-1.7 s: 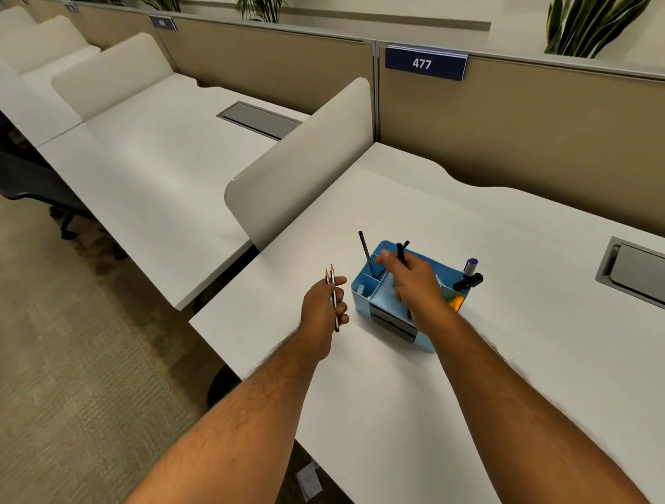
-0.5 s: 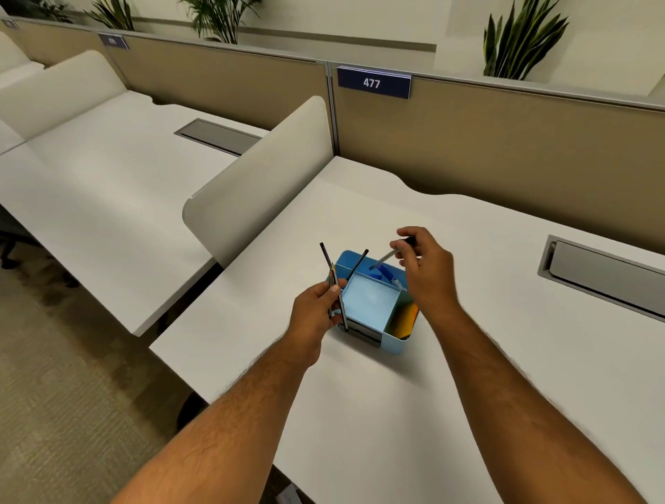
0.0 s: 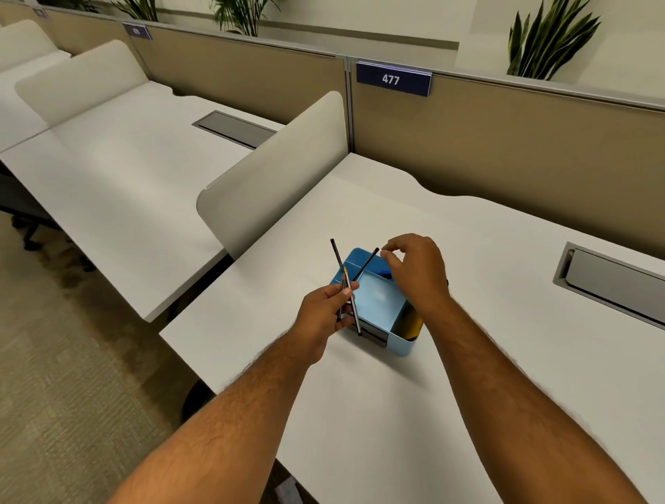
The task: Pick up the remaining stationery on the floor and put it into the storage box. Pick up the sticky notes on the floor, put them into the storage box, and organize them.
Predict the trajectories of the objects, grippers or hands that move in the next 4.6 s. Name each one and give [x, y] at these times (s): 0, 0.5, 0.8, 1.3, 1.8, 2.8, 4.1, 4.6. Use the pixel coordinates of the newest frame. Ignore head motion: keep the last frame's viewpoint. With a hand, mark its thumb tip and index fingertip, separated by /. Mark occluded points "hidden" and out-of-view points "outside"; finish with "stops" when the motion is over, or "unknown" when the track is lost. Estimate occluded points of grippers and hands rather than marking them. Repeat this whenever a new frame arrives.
pair of pencils: [351, 301] [359, 321] [356, 296] [357, 272] hidden hidden hidden hidden
left hand: [347, 290]/[357, 286] [365, 303]/[374, 304] [358, 286]/[367, 282] [300, 306]/[300, 293] [302, 317]/[302, 307] outside [280, 502]/[272, 480] [280, 496]/[278, 483]
right hand: [385, 249]/[386, 251] [368, 287]/[369, 286] [362, 273]/[363, 271] [357, 260]/[355, 260] [353, 286]/[353, 278] outside [294, 482]/[289, 466] [291, 475]/[290, 473]

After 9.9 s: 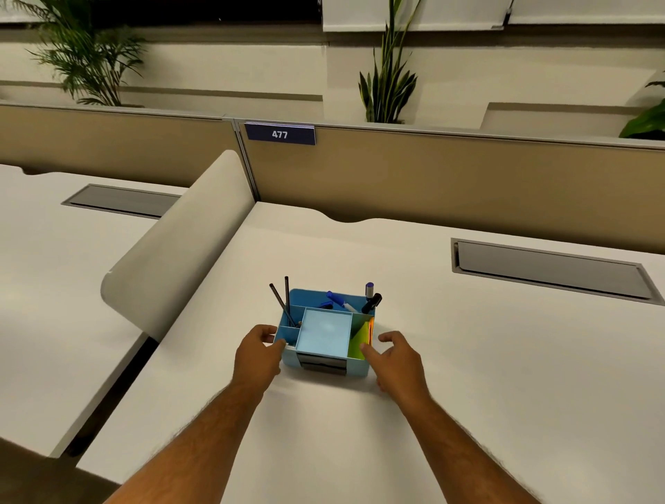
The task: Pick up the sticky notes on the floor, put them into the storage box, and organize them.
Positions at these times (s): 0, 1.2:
blue desk organizer box: [325, 333] [278, 283]
left hand: [279, 340]/[274, 329] [233, 295]/[234, 284]
right hand: [365, 344]/[378, 340] [298, 306]/[301, 297]

